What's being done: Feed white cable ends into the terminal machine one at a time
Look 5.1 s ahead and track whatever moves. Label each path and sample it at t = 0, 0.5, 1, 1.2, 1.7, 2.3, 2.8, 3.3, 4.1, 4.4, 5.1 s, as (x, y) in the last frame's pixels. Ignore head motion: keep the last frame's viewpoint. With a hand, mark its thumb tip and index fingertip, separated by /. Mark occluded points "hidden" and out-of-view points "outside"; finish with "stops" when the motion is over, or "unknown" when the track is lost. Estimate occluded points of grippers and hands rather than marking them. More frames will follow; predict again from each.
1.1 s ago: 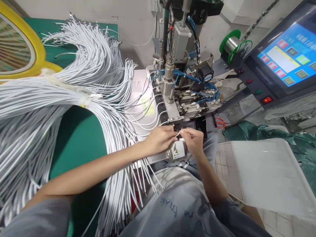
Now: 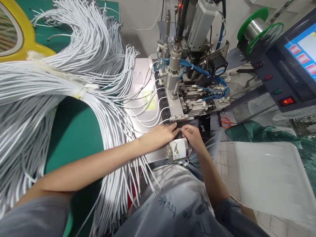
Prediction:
white cable: (179, 130) (179, 130) (165, 120) (165, 120) (152, 111) stops
white cable: hidden hidden hidden (147, 185) (189, 153) (190, 151) (189, 149) (183, 143) (181, 130) (181, 130) (179, 131)
left hand: (170, 133)/(177, 130) (170, 133)/(177, 130) (160, 128)/(161, 129) (160, 127)/(161, 127) (186, 148)/(190, 147) (187, 146)/(186, 151) (185, 145)/(186, 148) (178, 139)/(180, 142) (171, 133)/(178, 130) (168, 133)/(178, 129) (169, 134)/(173, 132)
right hand: (181, 129)/(181, 131) (180, 127)/(181, 131) (184, 145)/(182, 150) (154, 175)/(156, 182) (190, 151)/(191, 146) (189, 144)/(185, 143) (187, 141)/(183, 144) (185, 138)/(183, 139) (183, 129)/(182, 130) (181, 128)/(181, 131) (179, 126)/(181, 131)

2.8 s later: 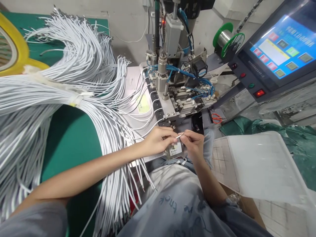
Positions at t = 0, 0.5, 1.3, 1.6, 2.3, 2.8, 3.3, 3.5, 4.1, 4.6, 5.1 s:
white cable: (179, 136) (175, 134) (174, 126) (174, 126) (172, 127) (157, 123) (148, 120) stops
white cable: hidden hidden hidden hidden hidden hidden (150, 172) (147, 174) (179, 133) (177, 131) (176, 132)
left hand: (178, 138)/(179, 142) (172, 135)/(174, 138) (166, 131)/(173, 128) (163, 132)/(172, 127) (164, 132)/(168, 130) (154, 127)/(156, 130) (178, 146)/(173, 147) (180, 150)/(176, 151) (177, 134)/(180, 133) (175, 134)/(180, 134) (176, 134)/(179, 137)
right hand: (180, 135)/(177, 139) (178, 133)/(177, 135) (176, 126)/(176, 128) (175, 126)/(175, 129) (172, 124)/(175, 129) (169, 150)/(167, 154) (150, 170)/(149, 175) (149, 172)/(150, 177) (179, 134)/(181, 128) (180, 130)/(177, 131) (178, 130)/(175, 132)

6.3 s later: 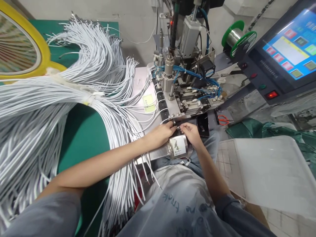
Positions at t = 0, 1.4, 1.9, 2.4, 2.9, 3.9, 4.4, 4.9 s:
white cable: (178, 127) (175, 129) (173, 130) (173, 130) (169, 133) (158, 122) stops
white cable: hidden hidden hidden hidden hidden hidden (156, 136) (173, 150)
left hand: (168, 132)/(174, 130) (164, 133)/(164, 137) (163, 134)/(163, 137) (161, 133)/(162, 135) (161, 136)/(161, 138) (150, 149)/(156, 148) (149, 146)/(151, 152) (170, 155)/(170, 157)
right hand: (180, 126)/(180, 128) (181, 124)/(183, 130) (178, 132)/(175, 130) (182, 124)/(183, 130) (180, 140)/(177, 143) (176, 144)/(173, 147) (173, 144)/(172, 149) (176, 148)/(175, 154)

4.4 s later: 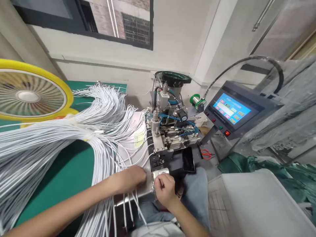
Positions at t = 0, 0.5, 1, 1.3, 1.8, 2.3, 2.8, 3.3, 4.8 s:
white cable: (144, 171) (157, 185) (163, 166) (162, 165) (162, 163) (163, 165) (163, 168) (165, 162) (161, 163)
left hand: (135, 182)/(136, 189) (152, 188)/(153, 191) (162, 166)/(164, 168) (163, 164)/(163, 166) (162, 163)/(162, 167) (163, 166)/(165, 168) (162, 167)/(162, 169) (158, 166)/(160, 167) (151, 165)/(153, 168)
right hand: (158, 178)/(157, 185) (160, 183)/(160, 190) (170, 167)/(168, 165) (165, 164)/(162, 164) (165, 163)/(162, 166) (166, 163)/(163, 165) (167, 164)/(166, 171) (169, 161)/(167, 162) (165, 158)/(167, 164)

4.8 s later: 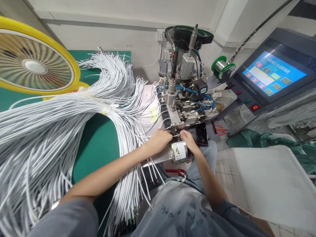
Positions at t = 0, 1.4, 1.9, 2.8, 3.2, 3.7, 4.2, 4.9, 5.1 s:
white cable: (176, 135) (160, 126) stops
white cable: hidden (187, 138) (184, 138) (183, 140) (182, 137) (179, 133) (179, 133) (178, 134) (177, 134)
left hand: (166, 137)/(168, 140) (185, 139)/(186, 142) (182, 139)/(185, 142) (177, 139)/(179, 142) (181, 140)/(182, 141) (174, 137)/(175, 138) (171, 138)/(178, 135) (170, 138)/(178, 135) (169, 138)/(171, 139)
right hand: (179, 131)/(181, 136) (187, 138)/(185, 137) (185, 137)/(183, 140) (184, 140)/(183, 141) (183, 136)/(181, 136) (181, 133)/(181, 135) stops

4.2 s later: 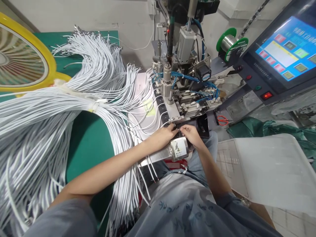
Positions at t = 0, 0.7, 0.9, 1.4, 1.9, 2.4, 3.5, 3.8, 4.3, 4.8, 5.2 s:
white cable: (178, 130) (177, 130) (176, 131) (174, 131) (174, 132) (164, 126) (157, 121) stops
left hand: (170, 134)/(178, 131) (169, 134)/(177, 131) (167, 134)/(170, 135) (165, 134)/(166, 137) (163, 134)/(164, 137) (161, 128)/(163, 127) (177, 130)/(179, 131) (177, 131)/(179, 131) (177, 130)/(179, 133) (176, 130)/(178, 133) (172, 133)/(174, 133)
right hand: (179, 128)/(181, 131) (179, 128)/(180, 131) (178, 128)/(181, 132) (182, 131)/(176, 128) (182, 127)/(180, 130) (169, 156)/(167, 160) (179, 129)/(179, 127) (181, 128)/(178, 128) (180, 129)/(176, 129) (180, 128)/(177, 130) (184, 129)/(181, 128)

